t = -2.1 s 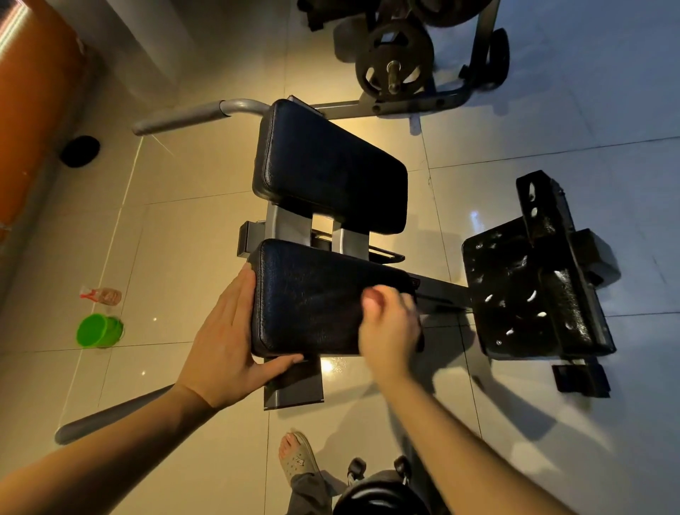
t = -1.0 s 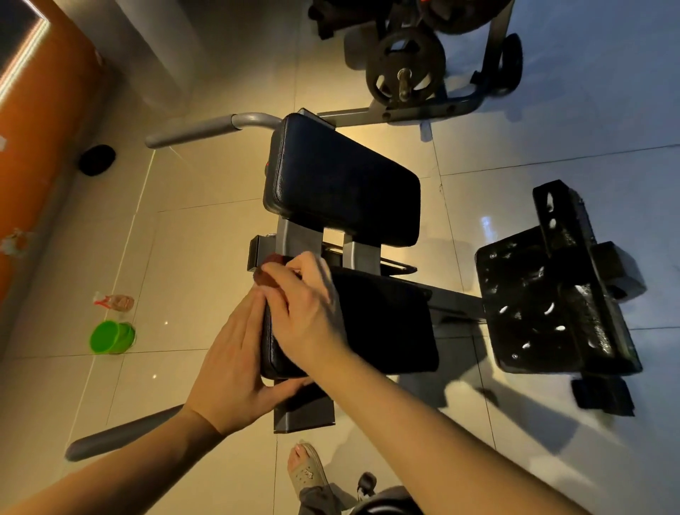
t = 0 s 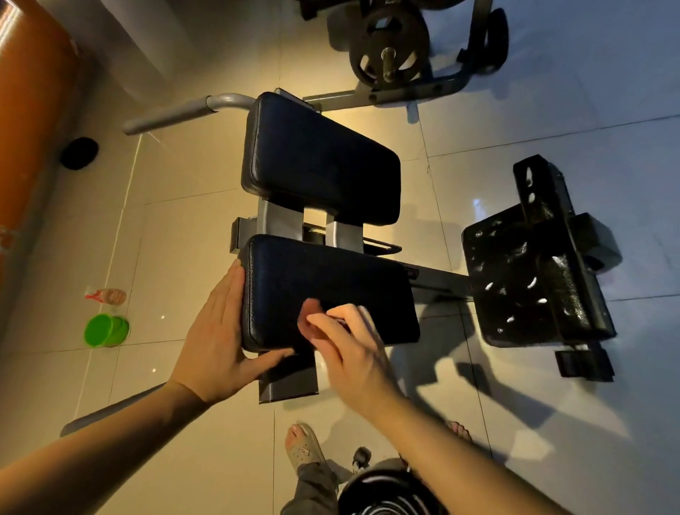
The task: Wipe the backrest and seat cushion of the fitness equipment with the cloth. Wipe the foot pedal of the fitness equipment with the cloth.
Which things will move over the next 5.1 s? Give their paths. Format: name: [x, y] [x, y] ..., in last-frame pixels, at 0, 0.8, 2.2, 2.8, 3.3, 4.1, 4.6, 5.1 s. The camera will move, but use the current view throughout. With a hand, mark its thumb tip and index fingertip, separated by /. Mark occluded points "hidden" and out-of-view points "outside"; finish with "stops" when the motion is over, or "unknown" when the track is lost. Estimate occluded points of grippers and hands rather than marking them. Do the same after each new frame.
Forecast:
reddish-brown cloth: [310, 319] [412, 331] [380, 268] [419, 371] [483, 454] [565, 385] [534, 354] [526, 360]
left hand: [295, 349]/[253, 261] [296, 346]/[255, 260] [292, 349]/[245, 265] [286, 344]/[253, 276] [473, 442]/[490, 396] [553, 359]/[539, 354] [528, 340]/[532, 346] [528, 363]/[533, 350]
right hand: [319, 335]/[313, 320] [416, 315]/[419, 299] [386, 282]/[375, 271] [425, 355]/[418, 334] [485, 429]/[495, 395] [590, 376]/[596, 368] [532, 365]/[539, 349] [543, 377]/[532, 354]

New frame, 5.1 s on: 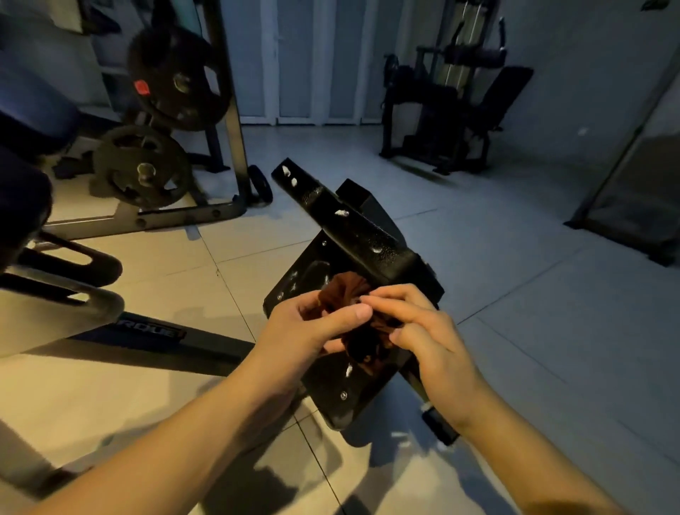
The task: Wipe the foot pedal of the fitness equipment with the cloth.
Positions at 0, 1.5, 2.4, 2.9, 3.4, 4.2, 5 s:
reddish-brown cloth: [359, 319] [379, 248] [330, 210] [353, 223] [390, 250] [349, 225] [348, 223]
left hand: [361, 311]/[362, 302] [376, 252]/[384, 230] [330, 201]/[328, 188] [351, 219]/[350, 199] [384, 246]/[392, 218] [349, 216]/[347, 192] [349, 225]/[352, 203]
right hand: [395, 328]/[362, 303] [389, 283]/[407, 243] [390, 288]/[404, 244] [395, 287]/[408, 244] [399, 290]/[406, 247] stops

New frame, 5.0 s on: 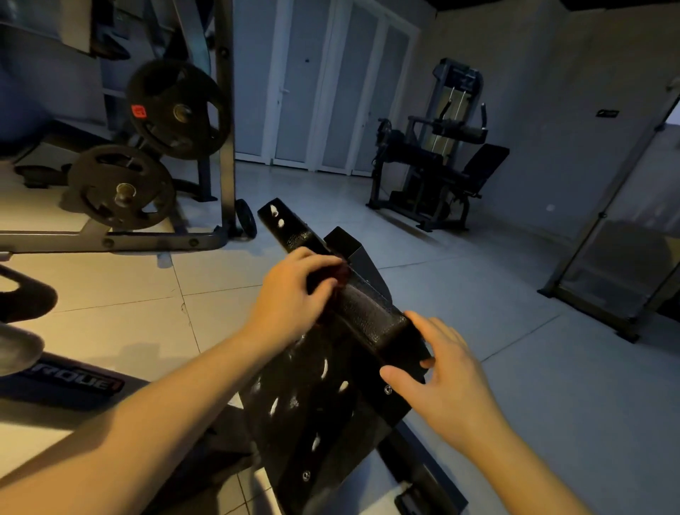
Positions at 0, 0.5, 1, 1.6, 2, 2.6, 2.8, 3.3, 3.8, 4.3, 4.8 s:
reddish-brown cloth: [335, 276] [349, 284] [362, 289] [319, 264] [327, 275] [363, 285] [327, 268] [333, 278] [312, 269] [316, 260] [336, 358]
left hand: [335, 279]/[340, 256] [346, 286]/[354, 260] [357, 291]/[368, 264] [315, 264]/[319, 242] [323, 279]/[331, 256] [354, 285]/[368, 265] [321, 270]/[335, 247] [326, 277]/[337, 253] [312, 272]/[309, 249] [316, 264]/[315, 242] [362, 332]/[377, 321]
right hand: [382, 364]/[398, 308] [380, 362]/[394, 310] [382, 362]/[397, 314] [380, 360]/[396, 304] [394, 358]/[395, 309] [392, 359]/[398, 308] [390, 358]/[399, 307] [391, 358]/[398, 307] [393, 362]/[400, 308] [392, 358]/[398, 308] [416, 365]/[399, 316]

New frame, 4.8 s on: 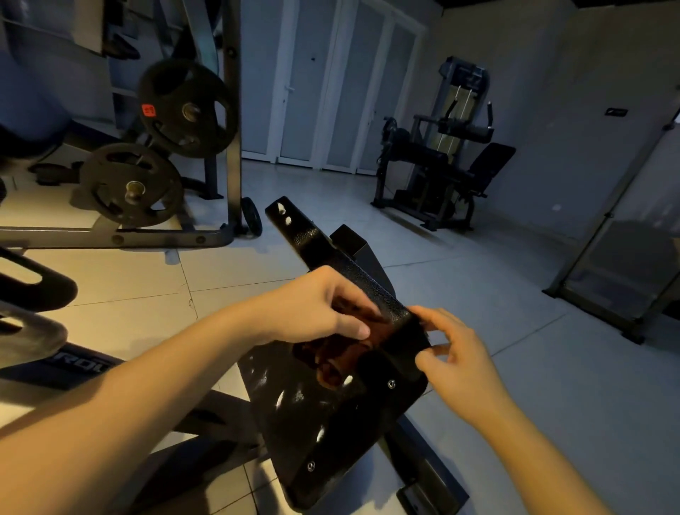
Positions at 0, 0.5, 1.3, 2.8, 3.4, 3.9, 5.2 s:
reddish-brown cloth: [342, 348] [320, 254] [345, 251] [336, 266] [353, 312] [363, 289] [353, 358]
left hand: [367, 324]/[382, 314] [324, 249]/[319, 230] [346, 253]/[347, 234] [339, 265]/[343, 245] [365, 302]/[379, 290] [372, 283]/[385, 265] [350, 336]/[341, 322]
right hand: [419, 357]/[403, 310] [411, 361]/[405, 311] [403, 353]/[402, 308] [407, 351]/[400, 312] [410, 351]/[401, 311] [415, 352]/[404, 312] [411, 334]/[403, 314]

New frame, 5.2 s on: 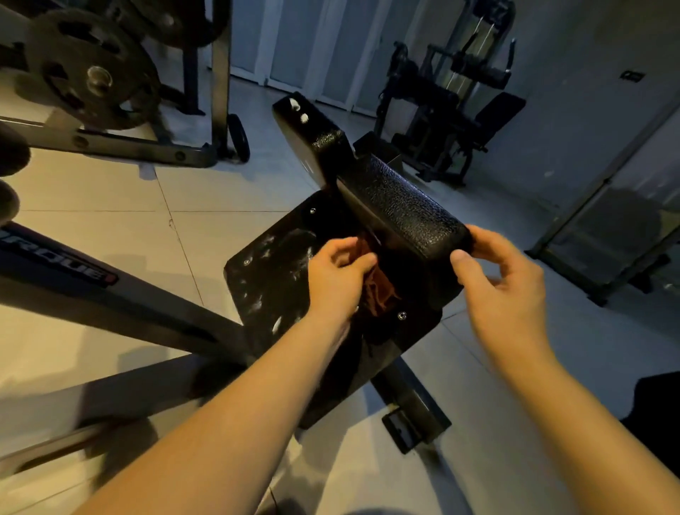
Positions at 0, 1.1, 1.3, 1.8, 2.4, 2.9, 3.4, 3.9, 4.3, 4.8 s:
reddish-brown cloth: [373, 282] [413, 303] [381, 253] [407, 292] [350, 246] [360, 260] [398, 297] [391, 305] [375, 272] [356, 236]
left hand: [372, 259]/[362, 242] [410, 281]/[394, 262] [374, 229]/[360, 213] [412, 281]/[395, 260] [347, 225]/[340, 211] [355, 232]/[346, 222] [390, 265]/[381, 254] [386, 282]/[389, 271] [369, 246]/[362, 231] [347, 211]/[337, 199]
right hand: [459, 254]/[455, 229] [464, 242]/[462, 224] [470, 240]/[466, 221] [470, 240]/[464, 223] [468, 246]/[465, 222] [467, 248]/[466, 223] [468, 242]/[464, 224] [460, 242]/[460, 220] [458, 240]/[460, 220] [445, 244]/[451, 224]

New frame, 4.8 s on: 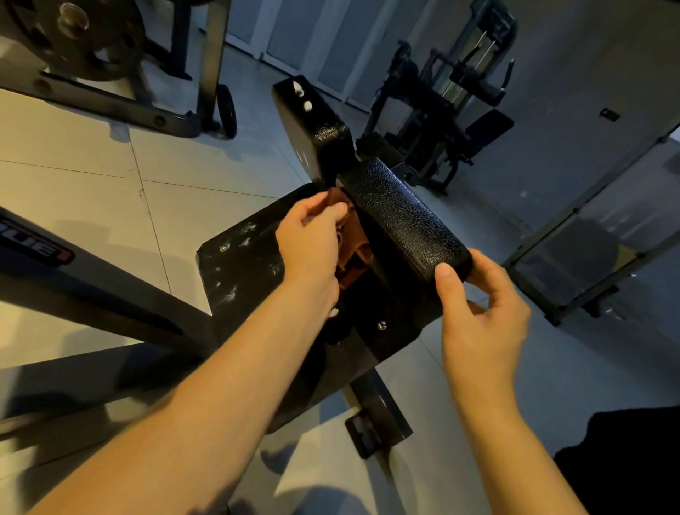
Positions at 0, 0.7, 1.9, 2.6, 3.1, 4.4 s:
reddish-brown cloth: [350, 242] [360, 292] [398, 300] [397, 349] [393, 310] [402, 350]
left hand: [343, 214]/[335, 200] [360, 262]/[360, 249] [384, 260]/[382, 242] [394, 313]/[395, 304] [377, 277]/[376, 263] [407, 308]/[407, 304]

